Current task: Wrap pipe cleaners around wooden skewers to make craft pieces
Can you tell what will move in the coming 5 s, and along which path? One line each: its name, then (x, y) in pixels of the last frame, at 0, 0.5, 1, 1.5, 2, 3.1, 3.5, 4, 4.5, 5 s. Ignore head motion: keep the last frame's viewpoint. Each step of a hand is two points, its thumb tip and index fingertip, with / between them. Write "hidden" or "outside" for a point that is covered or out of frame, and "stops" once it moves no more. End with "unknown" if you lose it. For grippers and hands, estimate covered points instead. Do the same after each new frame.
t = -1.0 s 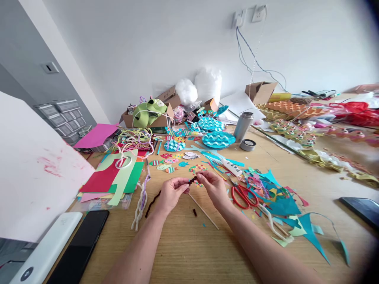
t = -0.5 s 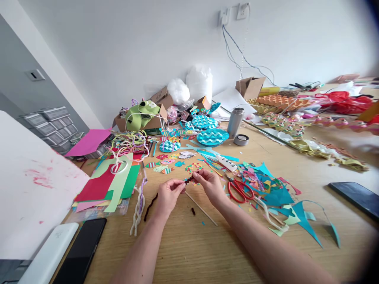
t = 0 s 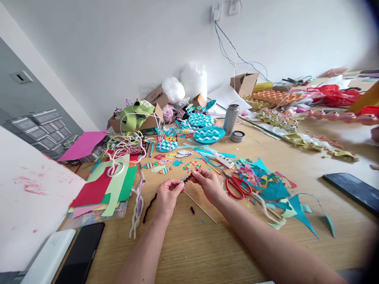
tightly coiled brown pipe cleaner: (188, 178) (188, 177) (189, 178) (193, 174) (191, 178) (196, 194) (197, 194) stops
left hand: (185, 184)/(183, 183) (184, 183)/(182, 183) (184, 183)/(182, 183) (185, 183)/(182, 180) (180, 184)/(182, 182) (183, 187)/(187, 185) (184, 188)/(188, 188) (184, 188)/(188, 191) (184, 188)/(189, 190) (187, 187)/(190, 182)
right hand: (193, 171)/(194, 178) (194, 170)/(195, 177) (194, 170)/(195, 178) (189, 176)/(188, 178) (185, 182)/(185, 180) (187, 185)/(189, 189) (187, 186)/(190, 190) stops

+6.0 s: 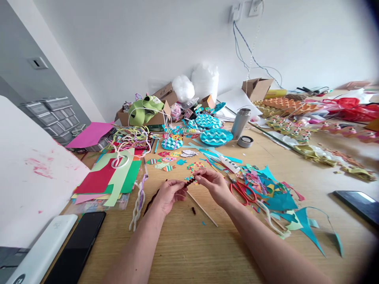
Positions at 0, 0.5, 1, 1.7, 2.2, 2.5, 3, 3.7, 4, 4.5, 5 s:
tightly coiled brown pipe cleaner: (190, 181) (191, 181) (190, 179) (195, 199) (195, 200) (195, 201) (188, 183) (204, 177) (201, 180) stops
long wavy brown pipe cleaner: (150, 201) (150, 201) (150, 201) (150, 201) (150, 201) (150, 201) (150, 201) (150, 201) (157, 187) (159, 185) (168, 188)
thin wooden skewer: (202, 208) (202, 208) (202, 208) (202, 208) (202, 208) (202, 208) (202, 208) (202, 208) (202, 208) (194, 208) (201, 205)
left hand: (186, 183)/(187, 184) (189, 183)/(188, 182) (189, 183)/(187, 181) (195, 187)/(196, 188) (197, 188)/(198, 192) (198, 187)/(199, 192) (191, 184)/(191, 186) (161, 177)/(159, 178) (163, 192)/(159, 192) (169, 176)/(168, 178) (172, 178)/(169, 178)
right hand: (196, 177)/(195, 177) (196, 176)/(193, 176) (196, 174)/(193, 174) (192, 179)/(194, 185) (192, 181)/(198, 188) (193, 180)/(198, 188) (193, 177)/(197, 185) (204, 183)/(212, 190) (196, 187)/(204, 189) (193, 195)/(194, 199) (194, 194)/(196, 188)

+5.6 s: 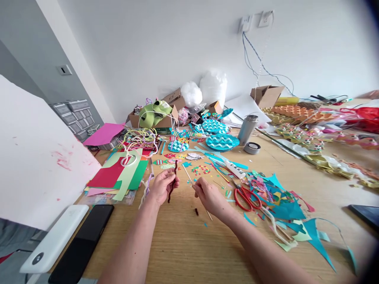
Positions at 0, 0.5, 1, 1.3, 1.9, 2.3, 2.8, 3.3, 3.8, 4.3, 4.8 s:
long wavy brown pipe cleaner: (173, 181) (171, 187) (178, 190) (183, 192) (213, 187) (207, 196) (207, 198) (209, 195) (208, 199) (203, 193) (197, 184)
thin wooden skewer: (197, 192) (192, 194) (189, 210) (191, 217) (174, 209) (172, 206) (174, 209) (178, 203) (176, 204) (174, 200) (171, 196)
left hand: (177, 175)/(176, 171) (181, 178)/(182, 177) (186, 181)/(186, 187) (189, 185)/(190, 192) (184, 181)/(186, 186) (187, 183)/(191, 190) (191, 187)/(195, 195) (190, 184)/(191, 182) (190, 185)/(194, 179) (186, 181)/(188, 175) (178, 177)/(179, 169)
right hand: (195, 185)/(196, 190) (189, 186)/(192, 193) (193, 182)/(189, 181) (197, 180)/(197, 185) (215, 165)/(216, 172) (200, 174)/(197, 181) (196, 177)/(200, 185) (202, 172)/(200, 178) (197, 176)/(198, 184) (198, 176)/(191, 182) (196, 181)/(190, 187)

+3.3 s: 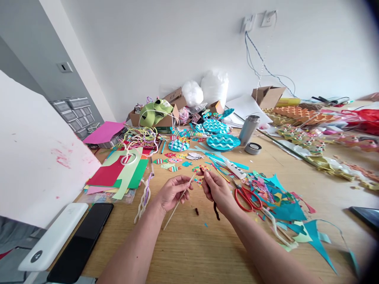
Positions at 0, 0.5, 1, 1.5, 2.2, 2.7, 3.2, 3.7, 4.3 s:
long wavy brown pipe cleaner: (211, 195) (210, 200) (204, 193) (197, 184) (208, 200) (209, 200) (208, 190) (208, 156) (213, 163)
thin wooden skewer: (179, 203) (177, 203) (174, 200) (170, 195) (178, 200) (178, 198) (183, 184) (190, 147) (190, 145)
left hand: (191, 184)/(192, 181) (191, 184)/(194, 178) (187, 181)/(189, 174) (178, 176)/(180, 169) (191, 185)/(195, 180) (192, 184)/(196, 180) (193, 174)/(196, 173) (191, 146)/(194, 148) (188, 150)/(194, 143)
right hand: (203, 171)/(201, 178) (198, 176)/(199, 184) (199, 175)/(191, 181) (197, 180)/(191, 187) (197, 180)/(195, 186) (197, 181)/(195, 187) (196, 169)/(194, 179) (194, 139)/(196, 151) (193, 144)/(193, 152)

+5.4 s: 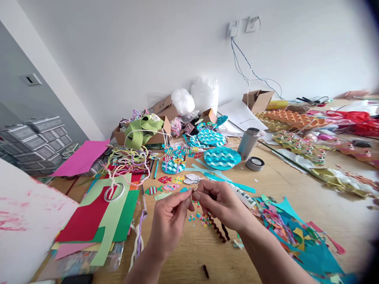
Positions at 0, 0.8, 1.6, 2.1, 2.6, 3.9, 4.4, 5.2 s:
long wavy brown pipe cleaner: (220, 222) (226, 229) (227, 223) (214, 228) (185, 191) (168, 177) (155, 182) (196, 172)
thin wooden skewer: hidden hidden hidden hidden hidden (182, 197) (181, 224) (209, 215)
left hand: (192, 200)/(198, 199) (191, 197)/(186, 205) (187, 194)/(183, 201) (191, 195)/(185, 203) (198, 200)/(193, 209) (188, 192)/(186, 200) (176, 186)/(176, 190) (182, 194)/(181, 187)
right hand: (193, 195)/(200, 204) (190, 203)/(198, 212) (199, 187)/(195, 194) (199, 200)/(191, 201) (197, 196)/(195, 203) (195, 186)/(195, 186) (175, 202)/(176, 209) (193, 204)/(187, 211)

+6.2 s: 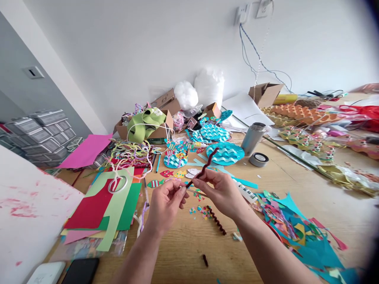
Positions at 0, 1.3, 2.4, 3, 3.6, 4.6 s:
long wavy brown pipe cleaner: (204, 168) (195, 170) (188, 187) (216, 190) (215, 189) (224, 187)
thin wooden skewer: (189, 190) (191, 194) (183, 183) (211, 165) (204, 157) (208, 150)
left hand: (187, 188)/(187, 190) (187, 193)/(189, 192) (178, 179)/(179, 182) (179, 187)/(185, 180) (181, 185)/(184, 186) (186, 193)/(189, 199)
right hand: (193, 180)/(195, 187) (193, 193)/(188, 197) (188, 190)/(182, 193) (188, 182)/(185, 187) (187, 183)/(185, 184) (192, 188)/(189, 190)

